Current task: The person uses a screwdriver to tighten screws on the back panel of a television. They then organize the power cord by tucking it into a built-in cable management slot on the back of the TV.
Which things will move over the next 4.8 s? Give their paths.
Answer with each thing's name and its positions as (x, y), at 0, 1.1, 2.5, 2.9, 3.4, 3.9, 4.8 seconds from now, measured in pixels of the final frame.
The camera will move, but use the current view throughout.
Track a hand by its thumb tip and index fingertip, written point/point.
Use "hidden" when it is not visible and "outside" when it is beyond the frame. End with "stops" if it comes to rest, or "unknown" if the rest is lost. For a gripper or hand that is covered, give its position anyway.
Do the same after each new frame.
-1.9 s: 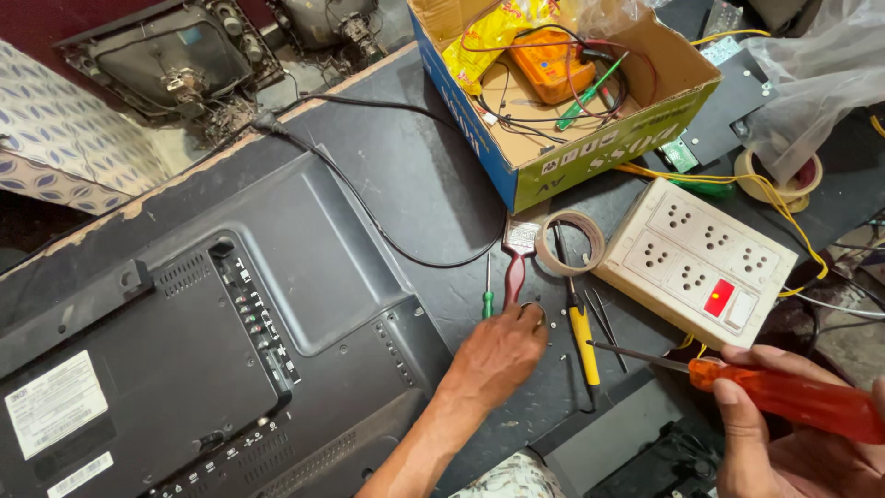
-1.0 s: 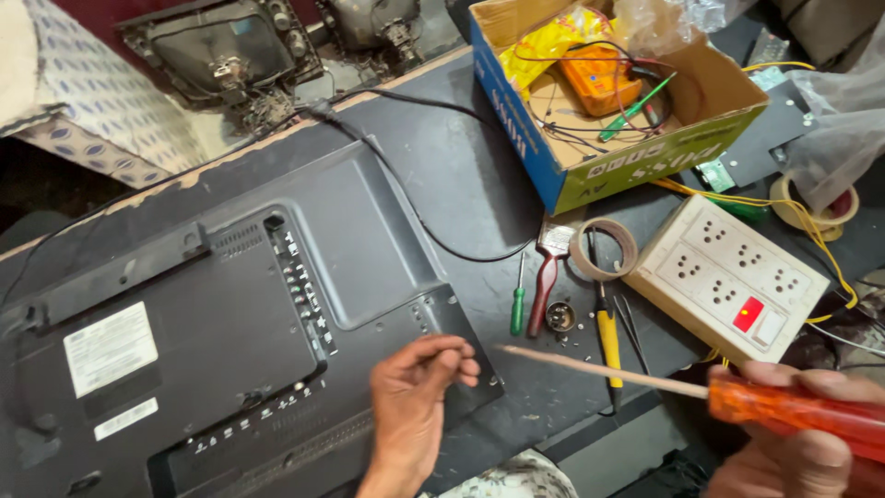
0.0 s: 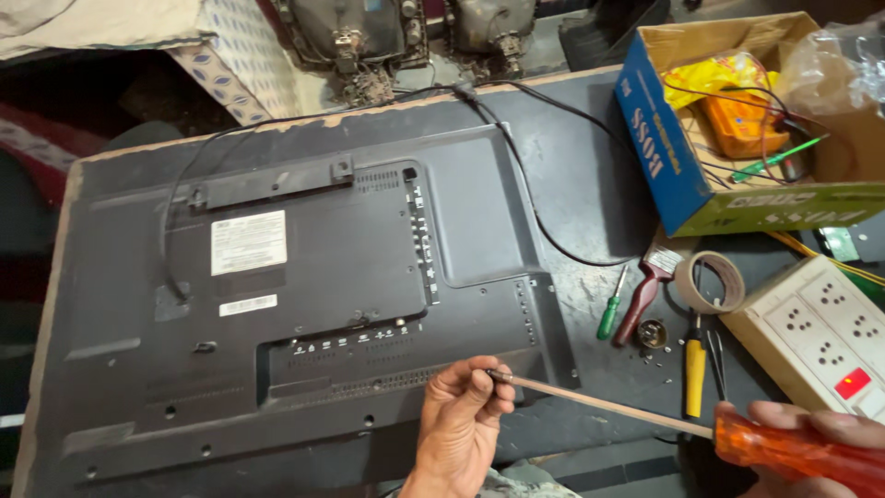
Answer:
red-handled screwdriver: (733, 437) (431, 381) outside outside outside outside outside
small screw: (491, 373) (257, 358) outside outside outside outside outside
left hand: (484, 376)/(493, 367) (262, 391)/(277, 357) (88, 407)/(40, 389) (96, 407)/(56, 389) (97, 403)/(57, 387) (98, 403)/(58, 385) (82, 404)/(14, 391)
right hand: (811, 446)/(803, 421) (451, 370)/(463, 345) outside outside outside outside outside

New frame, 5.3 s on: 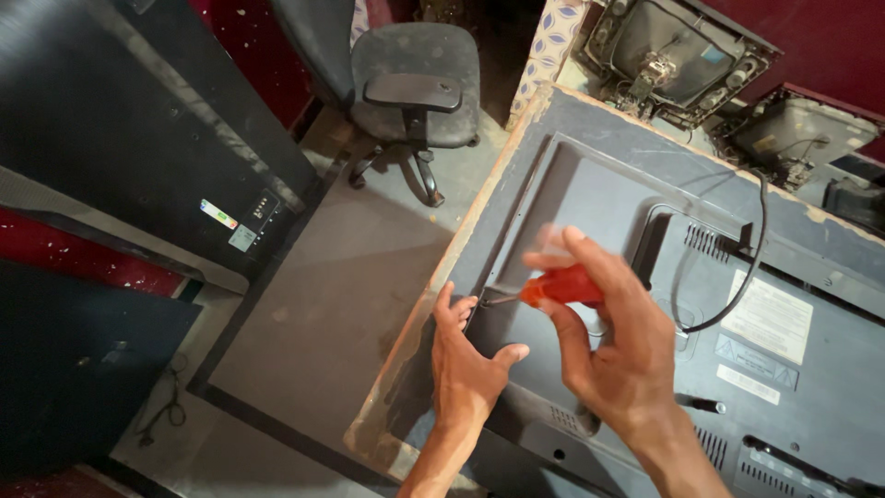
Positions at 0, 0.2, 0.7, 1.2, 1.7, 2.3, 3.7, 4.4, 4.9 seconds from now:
red-handled screwdriver: (548, 288) (548, 283) (548, 289) (547, 291) (546, 285) (531, 288) (531, 288) outside outside
left hand: (523, 351)/(445, 284) (524, 351)/(443, 286) (527, 354)/(446, 288) (526, 353)/(443, 287) (526, 352)/(444, 287) (523, 350)/(448, 284) (486, 294)/(479, 269) (617, 371)/(606, 327) outside
right hand: (540, 309)/(572, 235) (539, 304)/(582, 232) (525, 311)/(579, 236) (518, 311)/(573, 237) (526, 293)/(569, 226) (517, 300)/(545, 244) (500, 321)/(511, 274) outside outside

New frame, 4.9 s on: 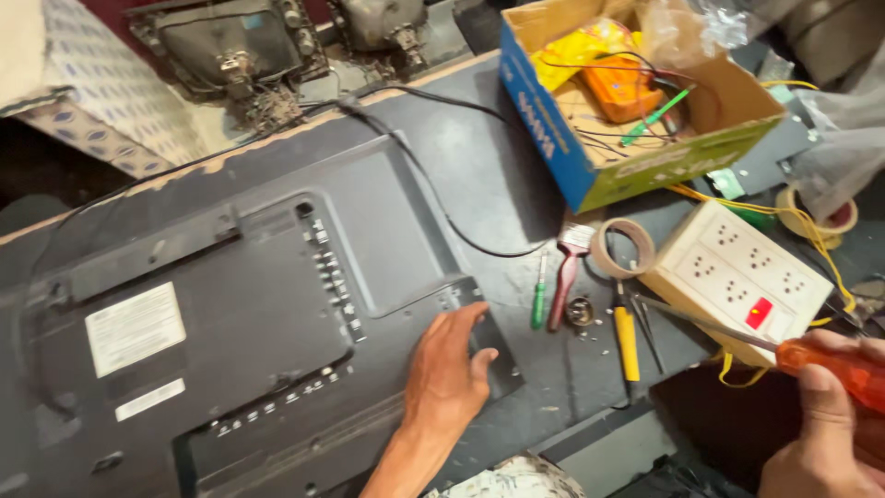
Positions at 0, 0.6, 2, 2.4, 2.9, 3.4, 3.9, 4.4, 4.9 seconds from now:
red-handled screwdriver: (795, 357) (817, 327) (769, 311) (763, 314) (724, 347) (681, 351) (680, 359) (638, 343) (573, 305)
small screw: hidden hidden hidden hidden hidden (499, 322) (487, 316) (474, 322) (447, 297)
left hand: (489, 354)/(481, 307) (545, 323)/(562, 288) (551, 361)/(566, 340) (558, 360)/(564, 347) (526, 323)/(535, 327) (487, 318)/(494, 315) (481, 321)/(490, 321) (465, 323)/(474, 318) (459, 357)/(393, 302)
right hand: (819, 374)/(846, 357) (837, 336)/(862, 318) (787, 324)/(811, 306) (780, 325)/(790, 313) (769, 365)/(762, 343) (743, 357)/(733, 339) (732, 356)/(733, 331) (676, 335)/(691, 325) (596, 303)/(614, 271)

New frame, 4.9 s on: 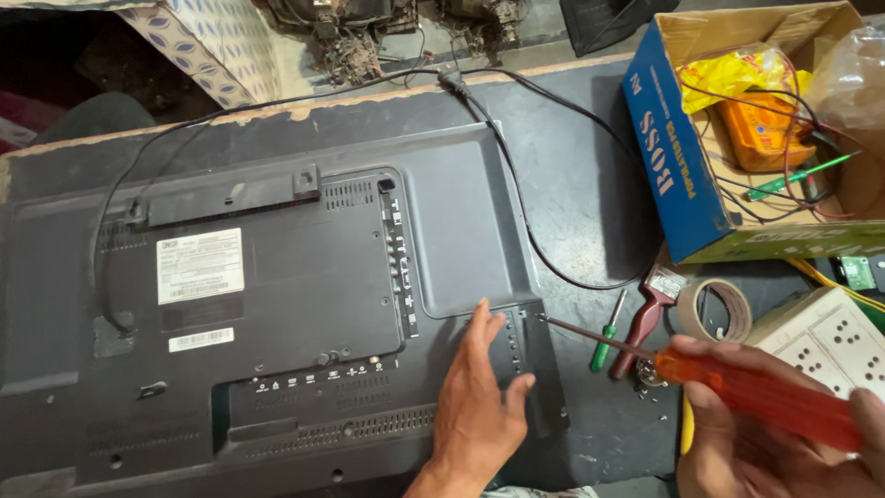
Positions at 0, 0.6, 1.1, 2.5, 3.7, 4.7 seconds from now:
red-handled screwdriver: (698, 373) (658, 354) (618, 339) (584, 301) (578, 301) (543, 328)
small screw: (543, 318) (518, 317) (512, 320) hidden hidden hidden
left hand: (531, 379)/(477, 302) (528, 392)/(479, 305) (526, 392)/(473, 304) (551, 313)/(554, 288) (487, 325)/(490, 273) (535, 317)/(525, 302)
right hand: (730, 381)/(768, 353) (659, 361)/(763, 360) (619, 350)/(700, 334) (565, 320)/(590, 238) (538, 313)/(585, 232) (537, 336)/(505, 266)

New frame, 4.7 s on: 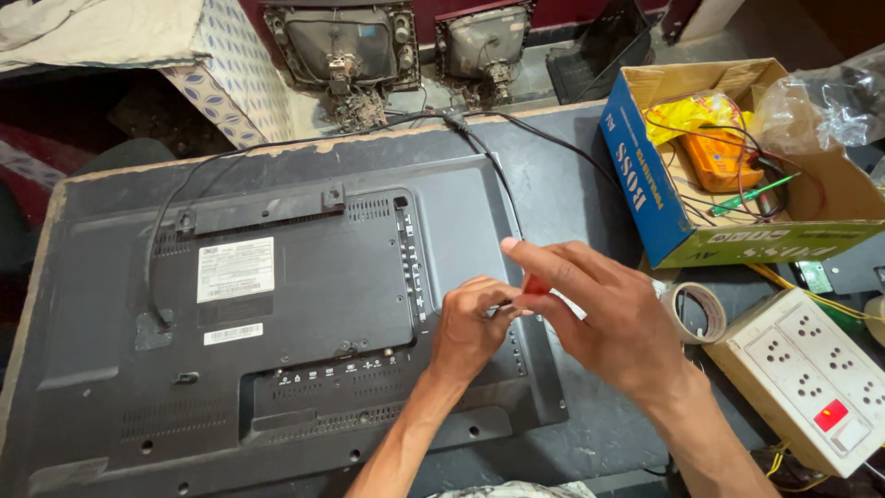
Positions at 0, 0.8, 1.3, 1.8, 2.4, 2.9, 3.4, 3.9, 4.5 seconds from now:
red-handled screwdriver: (535, 286) (565, 320) (555, 321) (550, 316) (546, 295) (545, 297) (545, 287) (544, 282) (547, 291)
left hand: (529, 307)/(520, 294) (506, 340)/(491, 266) (500, 342)/(477, 262) (501, 344)/(481, 265) (501, 343)/(477, 263) (502, 346)/(479, 265) (502, 344)/(479, 264) (499, 342)/(463, 258) (474, 345)/(457, 263)
right hand: (530, 298)/(506, 236) (565, 335)/(602, 299) (555, 335)/(604, 303) (549, 329)/(595, 289) (538, 306)/(585, 250) (536, 304)/(582, 254) (541, 293)/(577, 241) (543, 294)/(573, 244) (550, 301)/(584, 259)

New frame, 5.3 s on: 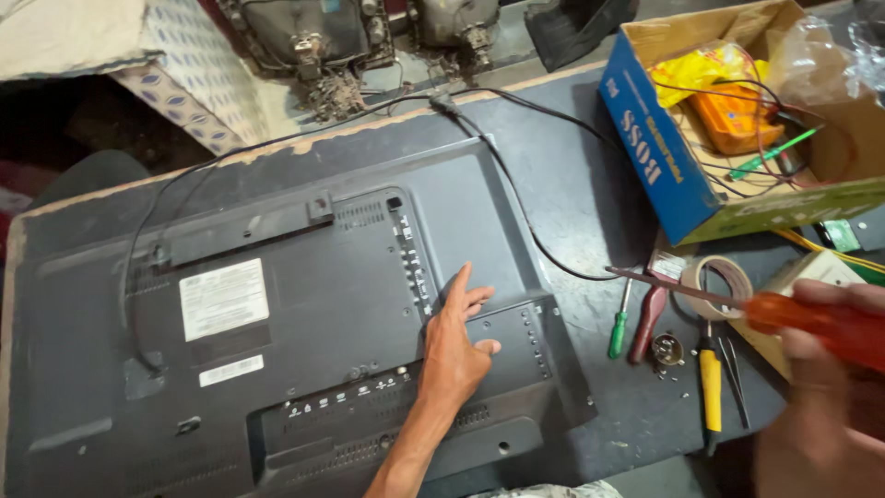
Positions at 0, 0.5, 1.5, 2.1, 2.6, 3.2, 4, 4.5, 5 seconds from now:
red-handled screwdriver: (766, 313) outside outside outside (646, 433) (623, 425) (617, 404) (614, 373) (607, 354)
small screw: hidden hidden hidden hidden hidden (490, 343) (488, 355) (496, 358) (502, 364)
left hand: (497, 346)/(466, 261) (608, 366)/(623, 344) (652, 382)/(656, 381) (637, 365)/(633, 358) (464, 348)/(466, 336) (483, 346)/(488, 338) (482, 359)/(489, 352) (487, 362)/(496, 357) (490, 366)/(501, 364)
right hand: (798, 339)/(809, 326) outside outside outside (629, 434)/(775, 456) (629, 428)/(746, 481) (635, 410)/(746, 416) (633, 378)/(748, 348) (616, 354)/(731, 275)

